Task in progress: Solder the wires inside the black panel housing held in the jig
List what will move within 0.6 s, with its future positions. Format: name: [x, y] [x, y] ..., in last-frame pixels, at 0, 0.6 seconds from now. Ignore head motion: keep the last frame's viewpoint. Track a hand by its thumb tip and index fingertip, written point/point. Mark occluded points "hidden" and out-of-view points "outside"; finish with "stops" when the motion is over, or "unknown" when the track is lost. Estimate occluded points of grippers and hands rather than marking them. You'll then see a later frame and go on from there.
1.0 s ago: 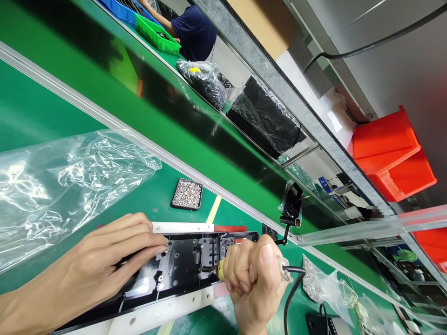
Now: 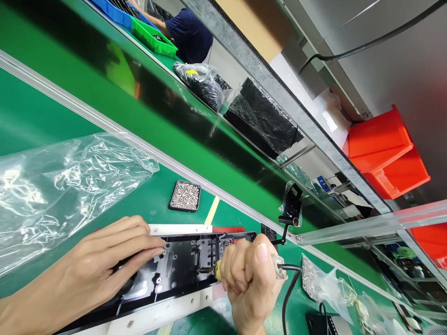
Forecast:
left hand: [156, 253]/[165, 249] [152, 244]/[164, 245]

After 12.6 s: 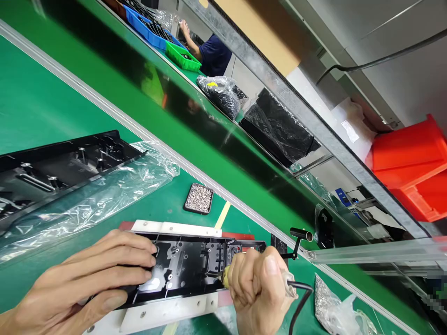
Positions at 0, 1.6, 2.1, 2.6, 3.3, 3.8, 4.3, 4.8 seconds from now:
right hand: [265, 250]/[260, 290] [262, 258]/[260, 293] [269, 257]/[261, 298] [267, 257]/[260, 300] [261, 256]/[256, 302] unknown

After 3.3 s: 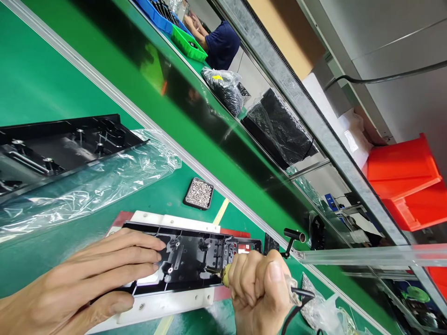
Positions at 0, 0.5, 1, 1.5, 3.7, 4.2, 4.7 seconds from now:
left hand: outside/[170, 282] [127, 293]/[148, 268] [127, 291]/[152, 270] outside/[164, 287] [120, 282]/[156, 265] [118, 284]/[155, 265] [122, 286]/[156, 264]

